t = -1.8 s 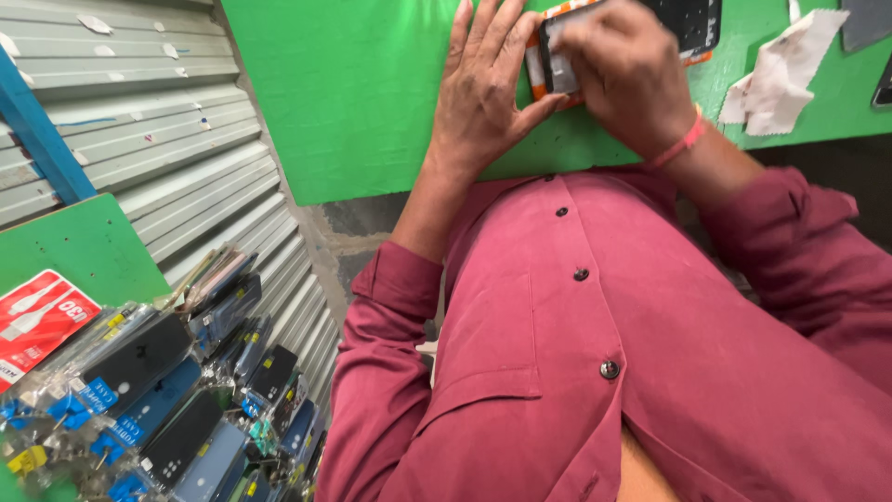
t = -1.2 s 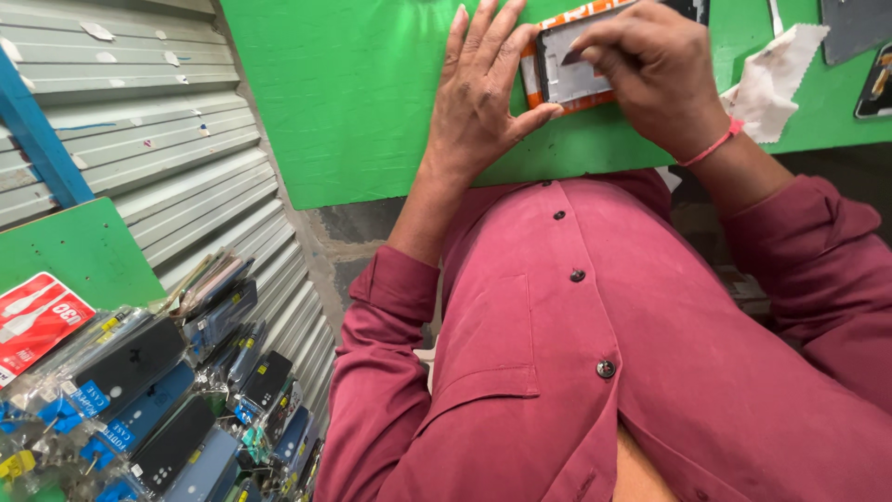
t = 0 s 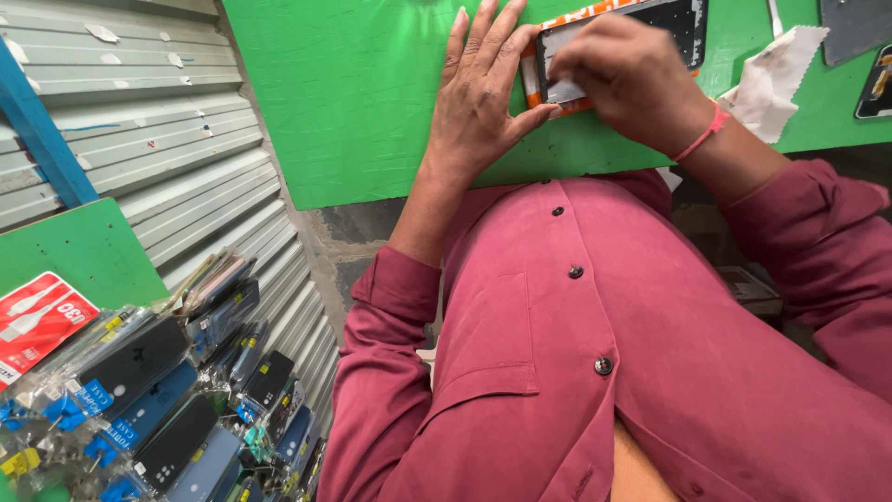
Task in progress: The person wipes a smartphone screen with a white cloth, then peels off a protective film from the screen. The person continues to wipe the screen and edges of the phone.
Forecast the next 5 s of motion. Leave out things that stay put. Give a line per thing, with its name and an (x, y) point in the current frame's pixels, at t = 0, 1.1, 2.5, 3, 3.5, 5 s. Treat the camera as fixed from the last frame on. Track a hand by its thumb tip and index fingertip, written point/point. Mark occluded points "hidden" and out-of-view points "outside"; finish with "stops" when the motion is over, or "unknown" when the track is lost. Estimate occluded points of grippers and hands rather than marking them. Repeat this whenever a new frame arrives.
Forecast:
opened smartphone frame, black and silver: (644, 33) (598, 56) (590, 51) (639, 37) (606, 46) (588, 101)
orange and white flat box: (574, 21) (540, 85) (537, 81) (535, 81) (599, 91) (554, 91)
small dark scraper blade: (555, 79) (545, 27) hidden hidden hidden (568, 25)
left hand: (562, 109)/(531, 23) (557, 111)/(533, 22) (556, 104)/(529, 21) (557, 101)/(523, 19) (545, 84)/outside (574, 101)/(539, 21)
right hand: (572, 70)/(563, 73) (562, 22)/(564, 26) (559, 30)/(554, 25) (558, 60)/(551, 61) (649, 0)/(647, 3) (582, 31)/(583, 26)

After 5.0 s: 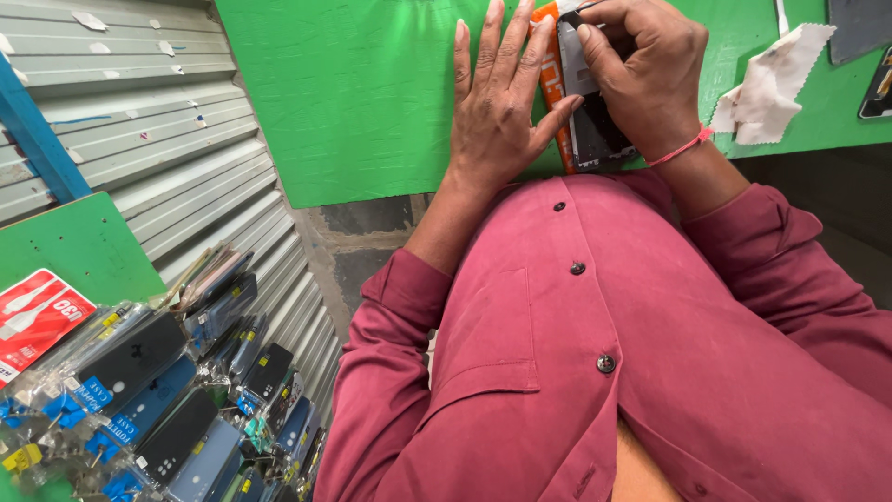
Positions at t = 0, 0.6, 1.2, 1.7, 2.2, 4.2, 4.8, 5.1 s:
opened smartphone frame, black and silver: (592, 98) (593, 94) (593, 96) (588, 95) (593, 81) (588, 81) (587, 71) (590, 70)
orange and white flat box: (557, 86) (559, 82) (559, 85) (554, 82) (552, 73) (550, 48) (551, 42) (554, 38)
small dark scraper blade: (573, 20) (575, 15) (570, 36) (560, 37) (594, 25) hidden (572, 46) (573, 55)
left hand: (577, 97)/(543, 15) (581, 96)/(550, 16) (580, 93)/(546, 14) (578, 93)/(545, 11) (574, 81)/(544, 24) (572, 84)/(555, 40) (574, 84)/(554, 45) (575, 89)/(554, 47)
right hand: (588, 26)/(588, 20) (590, 27)/(591, 22) (581, 23)/(579, 23) (585, 49)/(577, 44) (610, 33)/(614, 28) (582, 1)/(586, 11) (592, 47)/(591, 44) (590, 55)/(592, 50)

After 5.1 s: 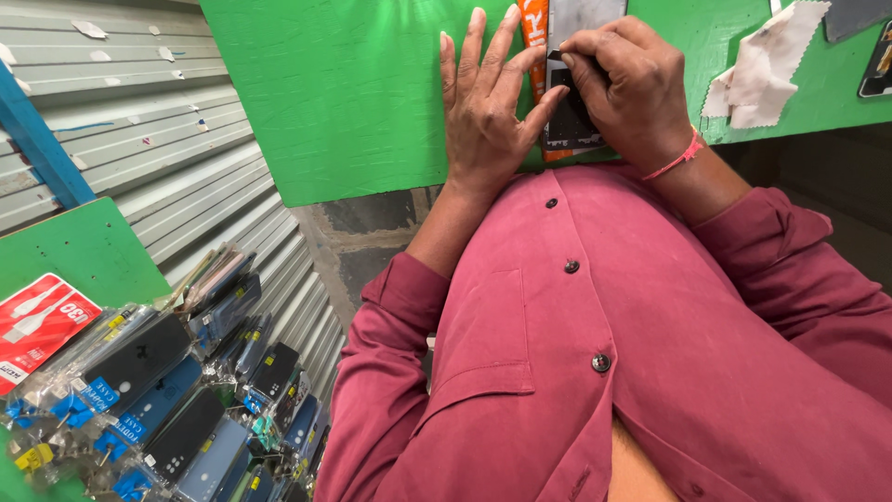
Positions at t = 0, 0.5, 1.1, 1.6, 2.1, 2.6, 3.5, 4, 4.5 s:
opened smartphone frame, black and silver: (574, 70) (569, 52) (565, 51) (564, 48) (568, 48) (578, 38) (562, 43) (575, 32) (570, 37)
orange and white flat box: (537, 39) (537, 57) stops
small dark scraper blade: (556, 56) (552, 27) (553, 29) (551, 23) (553, 35) (552, 62) (556, 49) (557, 42) (553, 41)
left hand: (561, 89)/(538, 48) (568, 108)/(528, 17) (568, 106)/(533, 27) (569, 107)/(535, 33) (568, 104)/(538, 30) (567, 97)/(536, 24) (565, 95)/(530, 24) (570, 93)/(532, 17) unknown
right hand: (573, 55)/(575, 50) (566, 21)/(569, 21) (575, 33)/(572, 33) (569, 20)/(568, 17) (575, 35)/(573, 32) (566, 50)/(565, 47) (558, 37)/(558, 37) (582, 45)/(581, 42) (574, 45)/(574, 40)

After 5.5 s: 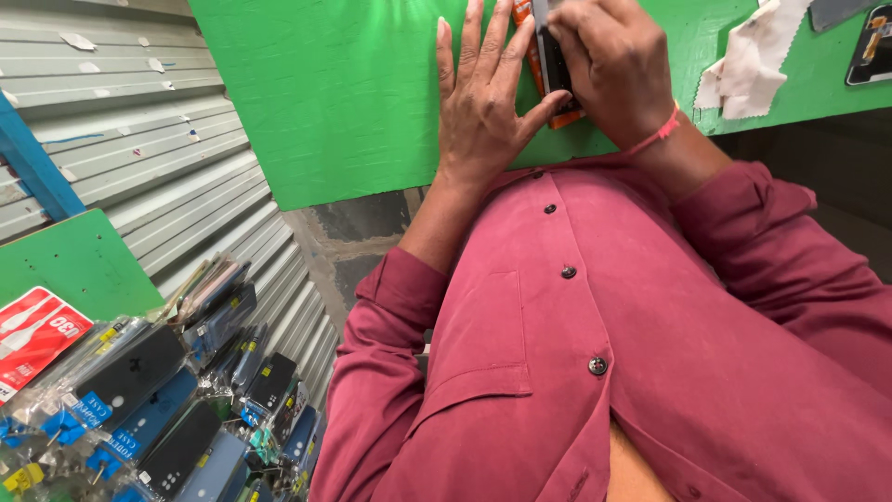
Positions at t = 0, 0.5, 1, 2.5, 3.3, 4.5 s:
opened smartphone frame, black and silver: (559, 42) (570, 28) (578, 29) hidden (581, 30) (565, 39)
small dark scraper blade: hidden hidden hidden (555, 62) hidden (550, 33)
right hand: (569, 45)/(566, 42) (562, 56)/(560, 53) (581, 58)/(581, 61) (573, 62)/(568, 56) (573, 72)/(565, 66) (568, 30)/(563, 29)

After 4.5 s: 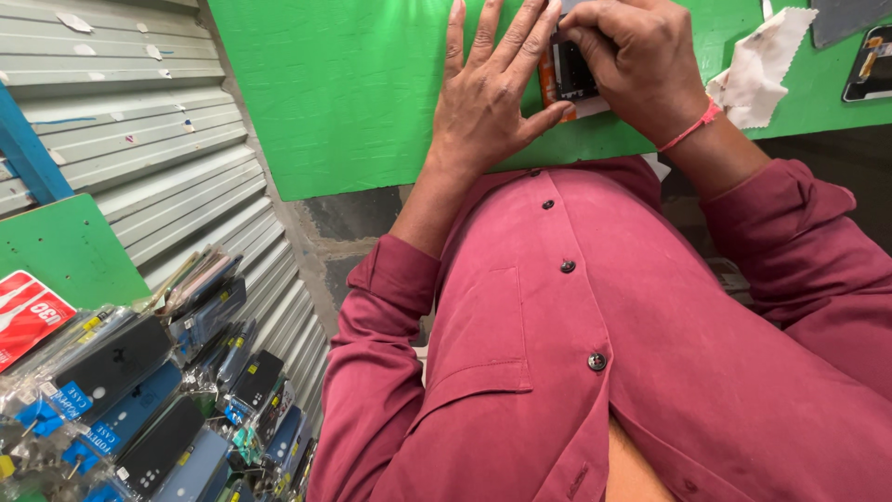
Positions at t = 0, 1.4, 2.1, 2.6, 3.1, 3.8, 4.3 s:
opened smartphone frame, black and silver: (574, 42) (576, 26) (584, 18) (561, 19) (563, 57) (573, 53) (571, 53)
orange and white flat box: (549, 72) (547, 50) (549, 52) (528, 70) (545, 15) stops
small dark scraper blade: (562, 35) hidden hidden (578, 75) (600, 70) (496, 53) (496, 53)
left hand: (571, 108)/(552, 6) (574, 84)/outside (575, 88)/outside (549, 91)/outside (520, 126)/(496, 29) (519, 127)/(477, 48) (522, 125)/(478, 50)
right hand: (579, 32)/(575, 31) (581, 35)/(577, 34) (591, 58)/(589, 49) (586, 82)/(578, 68) (613, 68)/(609, 68) (516, 69)/(511, 55) (514, 65)/(508, 54)

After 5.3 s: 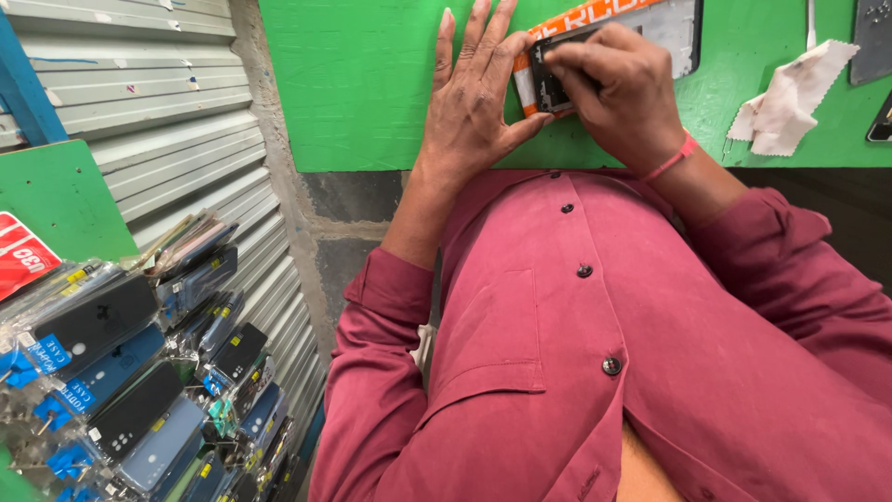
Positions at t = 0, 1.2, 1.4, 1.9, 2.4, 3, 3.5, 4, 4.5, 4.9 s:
opened smartphone frame, black and silver: (616, 53) (617, 55) (620, 54) (619, 53) (610, 64) (613, 87) (603, 88) (600, 88) stops
orange and white flat box: (592, 17) (567, 29) (568, 27) (568, 26) (582, 12) (566, 85) stops
small dark scraper blade: hidden (548, 86) (550, 105) (552, 93) (619, 22) (667, 49) (584, 29) (572, 28) stops
left hand: (550, 117)/(523, 34) (546, 115)/(534, 26) (545, 114)/(536, 25) (547, 113)/(535, 24) (540, 94)/(537, 9) (583, 117)/(556, 17) (595, 112)/(540, 15) (592, 108)/(543, 23) stops
right hand: (562, 67)/(555, 59) (570, 91)/(562, 83) (560, 103)/(556, 96) (564, 95)/(558, 93) (636, 23)/(639, 20) (680, 60)/(674, 43) (604, 39)/(600, 28) (592, 35)/(590, 28) (598, 38)/(590, 29) (601, 43)/(589, 35)

